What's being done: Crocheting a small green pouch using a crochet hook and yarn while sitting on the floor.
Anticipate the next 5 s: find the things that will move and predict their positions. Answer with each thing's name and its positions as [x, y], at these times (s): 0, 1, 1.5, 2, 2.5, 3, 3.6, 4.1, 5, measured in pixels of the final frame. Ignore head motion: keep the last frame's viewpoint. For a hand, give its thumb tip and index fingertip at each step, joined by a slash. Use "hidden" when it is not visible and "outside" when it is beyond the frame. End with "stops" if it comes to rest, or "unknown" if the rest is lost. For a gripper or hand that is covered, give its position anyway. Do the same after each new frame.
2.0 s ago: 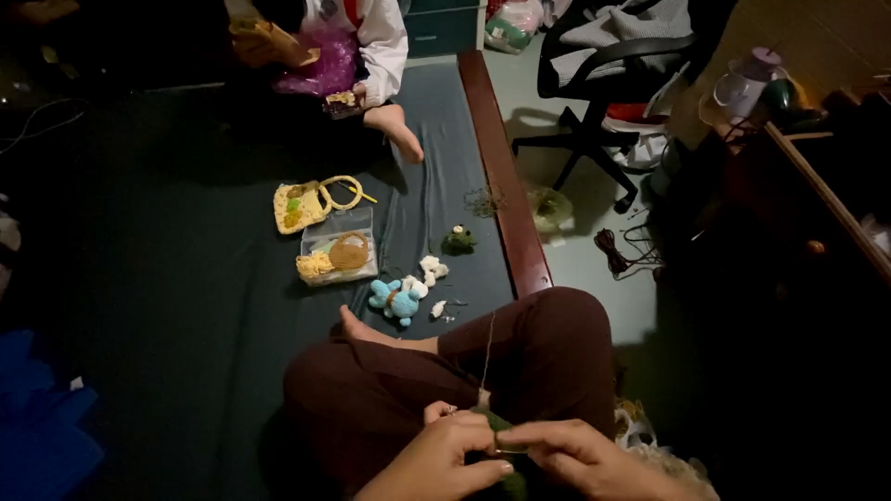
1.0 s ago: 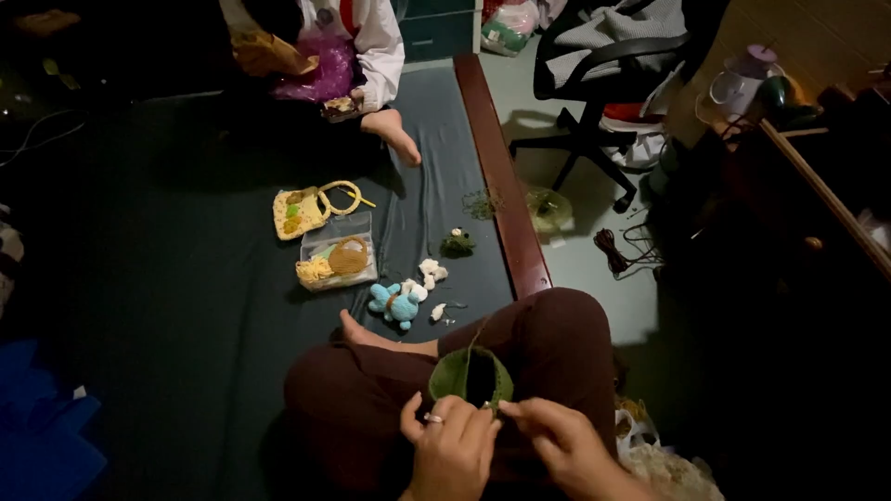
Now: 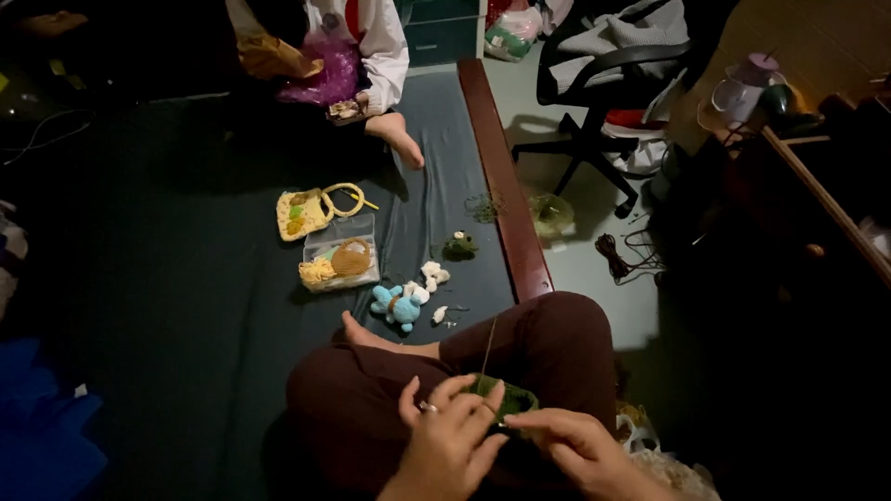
green crocheted pouch: [504, 406] [499, 477] [497, 453] [494, 471] [493, 471] [488, 469] [488, 477] [492, 484] [496, 477]
crochet hook with yellow handle: [510, 426] [524, 450] [517, 448] [514, 434] [507, 437] [499, 423] [510, 424] [507, 434] [512, 438]
left hand: [503, 439]/[503, 394] [494, 468]/[499, 468] [487, 469]/[486, 467] [479, 458]/[480, 460] [482, 458]/[470, 463] [476, 447]/[493, 450] [485, 436]/[488, 444] [480, 442]/[479, 447] [483, 461]/[496, 432]
right hand: [555, 455]/[512, 425] [553, 453]/[527, 447] [554, 456]/[515, 448] [537, 443]/[505, 433] [528, 444]/[495, 437] [517, 426]/[494, 414] [513, 449]/[526, 450] [524, 454]/[531, 456] [533, 444]/[519, 450]

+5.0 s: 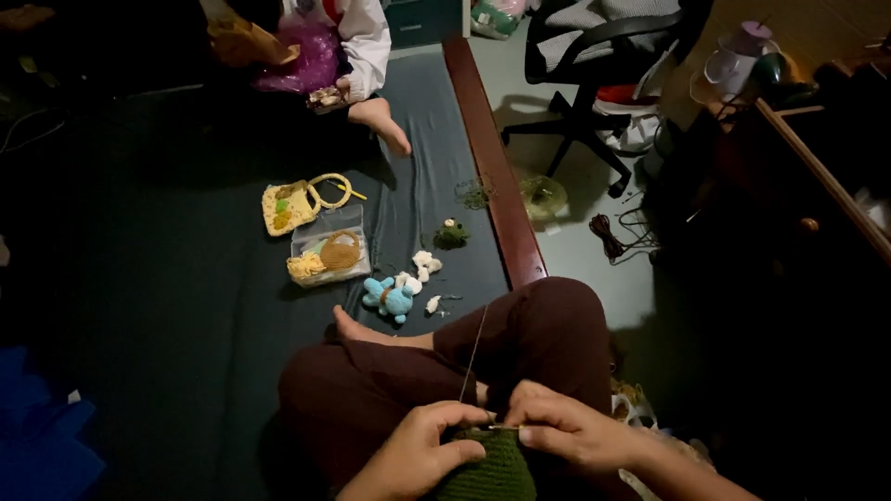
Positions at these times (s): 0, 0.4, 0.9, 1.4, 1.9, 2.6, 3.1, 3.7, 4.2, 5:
green crocheted pouch: [490, 466] [493, 464] [480, 429] [471, 412] [487, 369] [481, 401] [483, 383] [479, 389] [479, 459] [487, 476]
crochet hook with yellow handle: [505, 427] [503, 428] [495, 433] [495, 426] [494, 394] [511, 415] [503, 398] [506, 415] [487, 426] [508, 451]
left hand: [477, 452]/[490, 421] [478, 448]/[489, 413] [477, 450]/[489, 421] [475, 440]/[486, 415] [491, 407]/[476, 380] [481, 426]/[489, 413] [496, 425]/[497, 397] [490, 427]/[488, 416] [484, 449]/[477, 445] [484, 480]/[476, 477]
right hand: [526, 432]/[513, 438] [527, 440]/[504, 437] [529, 441]/[502, 427] [528, 442]/[498, 419] [509, 411]/[499, 391] [535, 431]/[499, 401] [532, 432]/[511, 403] [513, 430]/[497, 408] [511, 436]/[499, 418] [556, 459]/[525, 452]

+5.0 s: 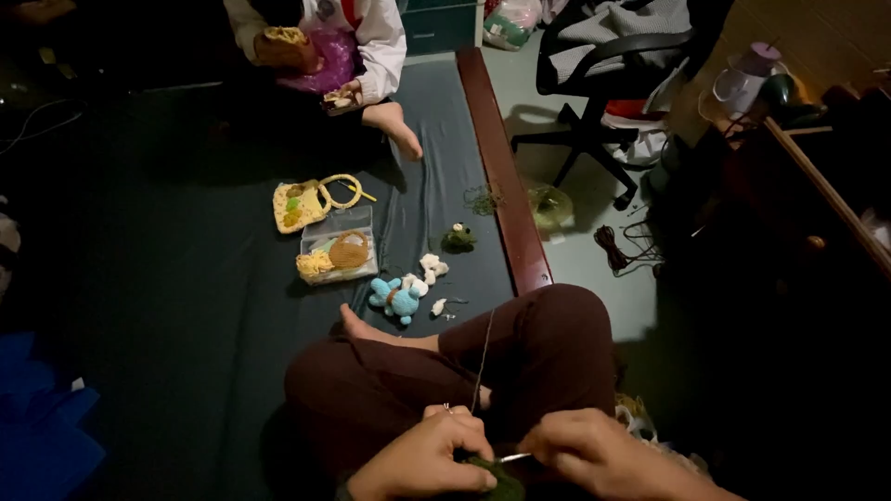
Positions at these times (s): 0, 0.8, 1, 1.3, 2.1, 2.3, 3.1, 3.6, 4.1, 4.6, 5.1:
green crocheted pouch: [494, 480] [485, 471] [483, 442] [468, 379] [494, 400] [498, 402] [485, 472] [499, 474] [486, 457] [482, 385] [492, 463]
crochet hook with yellow handle: [515, 456] [499, 454] [495, 438] [491, 398] [505, 423] [509, 418] [504, 442] [505, 447] [500, 452] [495, 402] [511, 425]
left hand: [491, 484]/[483, 481] [450, 422]/[445, 418] [458, 415]/[454, 410] [493, 417]/[488, 402] [490, 435]/[492, 411] [498, 430]/[499, 393] [479, 463]/[490, 461] [493, 468]/[493, 465] [479, 467]/[473, 463] [498, 419]/[489, 423] [485, 448]/[483, 442]
right hand: [563, 466]/[532, 458] [550, 435]/[519, 414] [540, 435]/[511, 412] [525, 431]/[498, 401] [555, 449]/[507, 422] [545, 446]/[508, 414] [532, 449]/[513, 437] [557, 459]/[507, 446] [542, 458]/[503, 451] [526, 434]/[502, 407] [547, 444]/[500, 416]

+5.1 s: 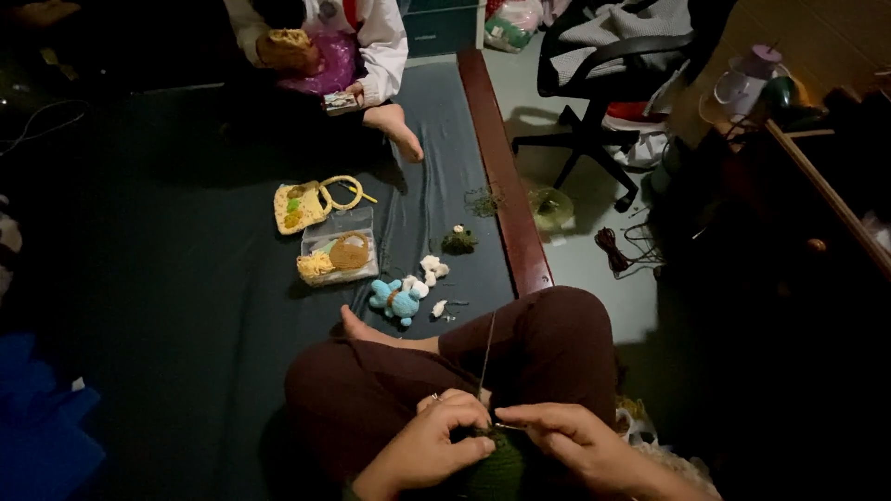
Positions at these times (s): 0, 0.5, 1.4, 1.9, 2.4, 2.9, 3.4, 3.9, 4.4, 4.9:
green crocheted pouch: [493, 463] [491, 458] [475, 398] [485, 451] [485, 474] [496, 473] [483, 442] [463, 381] [474, 452] [497, 398]
crochet hook with yellow handle: [512, 426] [516, 419] [509, 425] [499, 419] [507, 446] [503, 444] [504, 442] [494, 413] [525, 424] [508, 427]
left hand: [487, 448]/[484, 443] [480, 442]/[496, 414] [484, 437]/[501, 399] [494, 448]/[502, 411] [476, 476]/[490, 456] [495, 468]/[496, 463] [480, 452]/[480, 454] [485, 419]/[487, 414] [478, 433]/[482, 432] [488, 435]/[493, 403]
right hand: [548, 445]/[502, 417] [539, 427]/[502, 414] [533, 437]/[501, 420] [524, 432]/[514, 418] [536, 452]/[517, 435] [557, 455]/[507, 446] [554, 452]/[512, 443] [539, 443]/[503, 414] [529, 435]/[501, 412] [557, 456]/[510, 426]

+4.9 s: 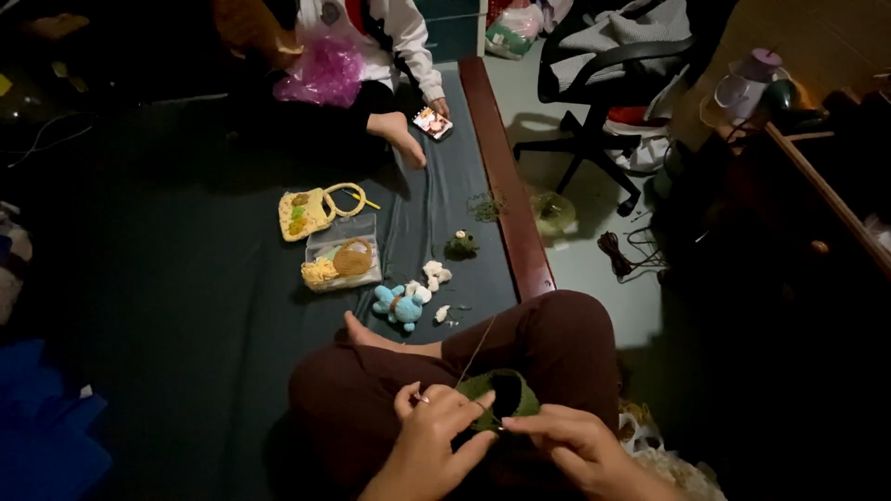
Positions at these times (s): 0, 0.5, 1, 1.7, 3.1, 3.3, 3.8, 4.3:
green crocheted pouch: [497, 399] [496, 419] [484, 473] [500, 474] [496, 424] [506, 405] [500, 396] [487, 468]
crochet hook with yellow handle: [508, 429] [504, 415] [507, 448] [521, 450] [508, 434] [503, 435] [506, 416] [509, 440]
left hand: [488, 436]/[493, 404] [507, 436]/[503, 420] [489, 483]/[490, 475] [484, 473]/[489, 463] [489, 451]/[485, 451] [492, 453]/[481, 447] [504, 436]/[494, 392] [489, 466]/[491, 458]
right hand: [557, 457]/[510, 428] [527, 431]/[512, 412] [535, 453]/[515, 440] [545, 457]/[514, 452] [552, 458]/[505, 431] [554, 456]/[504, 432] [528, 437]/[511, 419] [538, 448]/[520, 433]

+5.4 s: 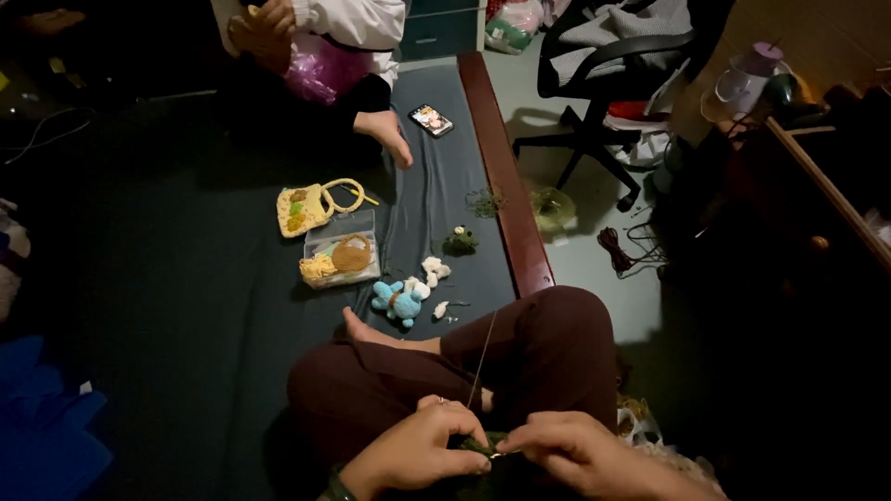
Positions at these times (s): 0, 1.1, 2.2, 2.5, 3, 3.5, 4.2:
green crocheted pouch: [483, 456] [483, 423] [493, 416] [486, 460] [485, 476] [498, 423] [466, 383]
crochet hook with yellow handle: [498, 454] [521, 416] [496, 416] [494, 442] [512, 456] [508, 451] [497, 406]
left hand: [482, 470]/[481, 463] [482, 429]/[479, 423] [493, 440]/[498, 419] [499, 465]/[489, 455] [485, 482]/[483, 473] [485, 475]/[481, 464] [500, 427]/[500, 427]
right hand: [546, 463]/[507, 451] [526, 428]/[497, 405] [523, 432]/[507, 416] [527, 448]/[510, 433] [540, 463]/[541, 460] [551, 461]/[512, 454] [525, 430]/[510, 417]

